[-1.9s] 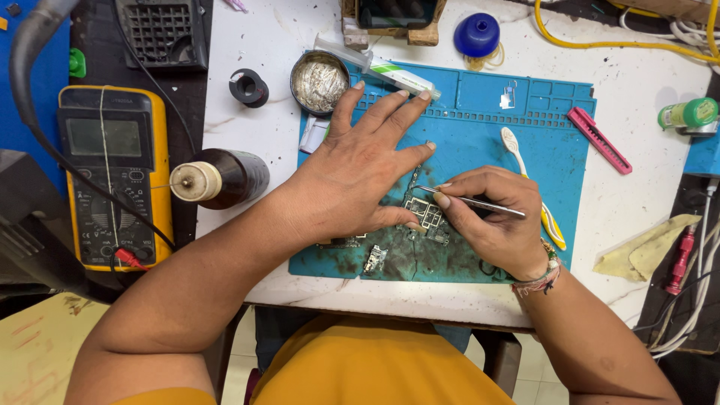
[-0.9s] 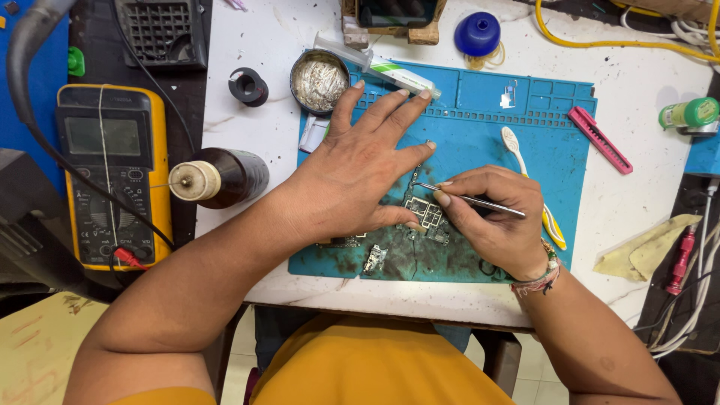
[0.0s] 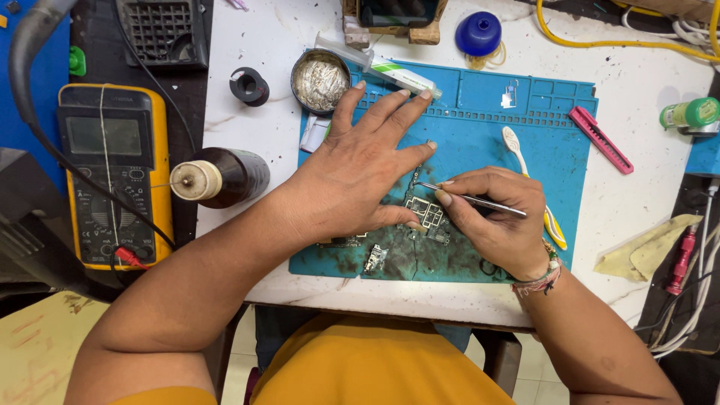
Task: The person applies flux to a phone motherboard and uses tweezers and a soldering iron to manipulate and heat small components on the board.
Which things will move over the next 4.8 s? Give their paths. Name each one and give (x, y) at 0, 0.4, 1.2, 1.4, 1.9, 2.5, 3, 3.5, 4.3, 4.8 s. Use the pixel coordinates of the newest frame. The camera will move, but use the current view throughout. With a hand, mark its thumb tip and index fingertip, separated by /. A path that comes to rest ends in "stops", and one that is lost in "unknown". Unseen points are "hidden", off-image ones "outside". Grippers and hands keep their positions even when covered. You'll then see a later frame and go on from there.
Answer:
metal curved tweezers: (474, 200) (472, 200) (486, 195) (487, 195) (531, 176) (449, 203) (465, 193) (404, 247) (511, 186) (516, 187)
small phone charging board: (376, 258) (376, 258) (376, 258) (376, 258) (376, 258) (376, 258) (376, 258) (369, 253) (429, 160) (453, 133)
brown bottle with needle cap: (225, 178) (225, 178) (225, 178) (225, 178) (225, 178) (225, 178) (225, 178) (174, 173) (161, 147) (200, 124)
left hand: (414, 227)/(429, 147) (413, 226)/(428, 145) (415, 231)/(427, 147) (425, 216)/(426, 178) (424, 165)/(396, 157) (337, 126)/(378, 119) (436, 154)/(429, 99) (316, 215)/(285, 180) (340, 255)/(332, 209) (369, 207)/(369, 186)
right hand: (444, 196)/(446, 187) (441, 197)/(444, 188) (457, 189)/(462, 182) (459, 191)/(460, 183) (510, 168)/(511, 155) (410, 241)/(424, 190) (424, 215)/(437, 182) (385, 284)/(381, 250) (466, 178)/(485, 168) (473, 180)/(488, 175)

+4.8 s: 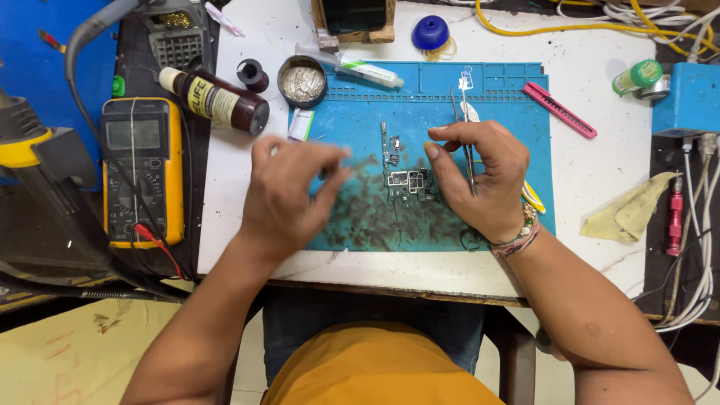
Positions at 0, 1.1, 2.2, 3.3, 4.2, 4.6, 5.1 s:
metal curved tweezers: (467, 144) (415, 155) (420, 176) (440, 171) (466, 169) (463, 175) (460, 184)
L-shaped phone motherboard: (407, 180) (400, 179) (412, 184) hidden (425, 167) stops
brown bottle with needle cap: (217, 101) (224, 154) (229, 151) stops
white magnifying loupe: hidden (291, 188) (300, 194) (395, 180) stops
left hand: (349, 173)/(346, 153) (262, 174)/(228, 153) (314, 202)/(290, 178) (396, 195)/(399, 163) (393, 198)/(395, 168) (393, 197)/(391, 170) (395, 198)/(390, 171)
right hand: (433, 146)/(441, 135) (402, 177)/(396, 151) (407, 196)/(403, 177) (413, 173)/(416, 160) (440, 150)/(433, 141) (435, 171)/(431, 164) (429, 184)/(431, 180)

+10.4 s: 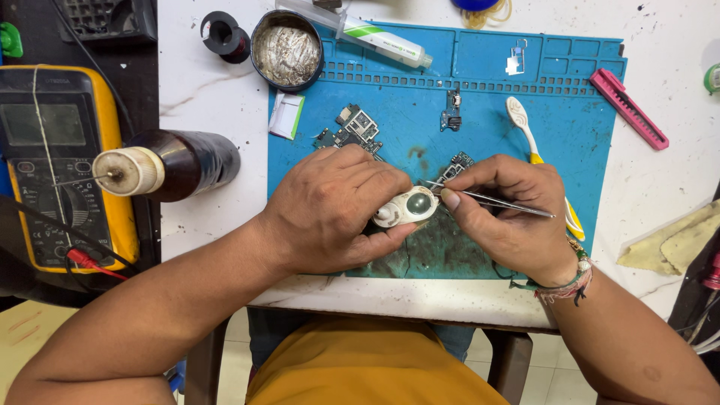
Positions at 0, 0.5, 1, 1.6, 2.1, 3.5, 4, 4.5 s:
metal curved tweezers: (491, 199) (490, 199) (491, 200) (490, 199) (493, 199) (501, 187) (527, 175) (492, 177)
L-shaped phone motherboard: (452, 172) (452, 172) (452, 172) (452, 172) (452, 172) (452, 172) (452, 172) (418, 158)
white magnifying loupe: (406, 207) (406, 208) (406, 208) (406, 208) (407, 209) (395, 152) (387, 96) (387, 96)
left hand: (410, 228)/(406, 191) (410, 227)/(406, 193) (408, 228)/(406, 191) (410, 228)/(405, 191) (411, 226)/(405, 193) (404, 175)/(395, 129) (381, 219)/(383, 191) (399, 215)/(374, 206)
right hand: (451, 198)/(453, 192) (450, 198)/(453, 194) (450, 197)/(452, 193) (450, 198)/(453, 194) (452, 198)/(454, 194) (465, 179)/(464, 172) (494, 154)/(483, 146) (457, 175)/(460, 153)

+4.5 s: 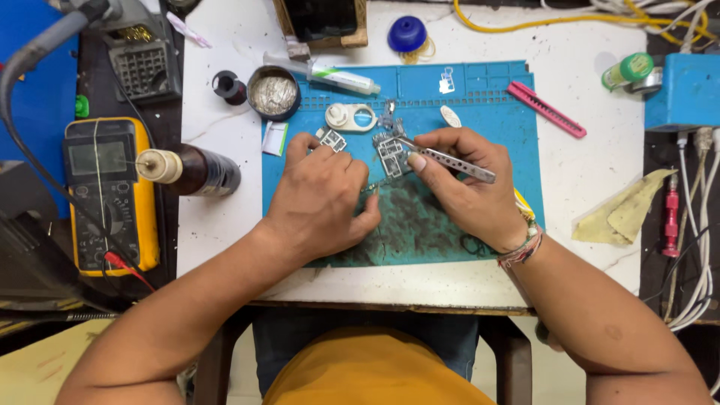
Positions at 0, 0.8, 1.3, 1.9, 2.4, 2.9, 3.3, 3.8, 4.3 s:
metal curved tweezers: (444, 160) (447, 190) (452, 180) stops
L-shaped phone motherboard: (391, 158) (403, 151) stops
left hand: (376, 196)/(354, 188) (367, 188)/(363, 177) stops
right hand: (417, 161)/(418, 144) (418, 186)/(427, 181) (419, 181)/(417, 172) stops

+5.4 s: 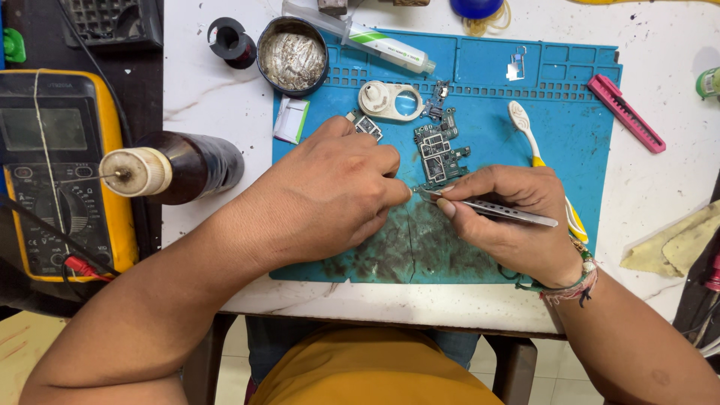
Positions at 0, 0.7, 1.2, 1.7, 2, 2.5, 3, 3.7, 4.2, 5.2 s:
metal curved tweezers: (489, 207) (489, 206) (491, 205) (502, 203) (500, 199) (505, 193) (509, 185) (502, 186) (497, 192) (496, 200)
white magnifying loupe: (390, 100) (390, 100) (390, 100) (390, 100) (387, 106) (385, 105) (422, 182) (406, 204) (408, 204) (413, 207)
left hand: (388, 212)/(383, 208) (388, 212)/(382, 209) (388, 212)/(383, 209) (392, 150)/(394, 79) (391, 132)/(381, 81) (394, 131)/(374, 91) (421, 206)/(418, 160) (403, 225)/(395, 197) (407, 223)/(393, 198) (410, 228)/(391, 203)
right hand: (451, 209)/(448, 199) (450, 208)/(447, 196) (451, 206)/(450, 195) (459, 196)/(461, 187) (458, 190)/(460, 180) (465, 182)/(465, 171) (469, 180)/(466, 152) (481, 174)/(465, 150) (462, 176)/(460, 159) (462, 189)/(462, 176)

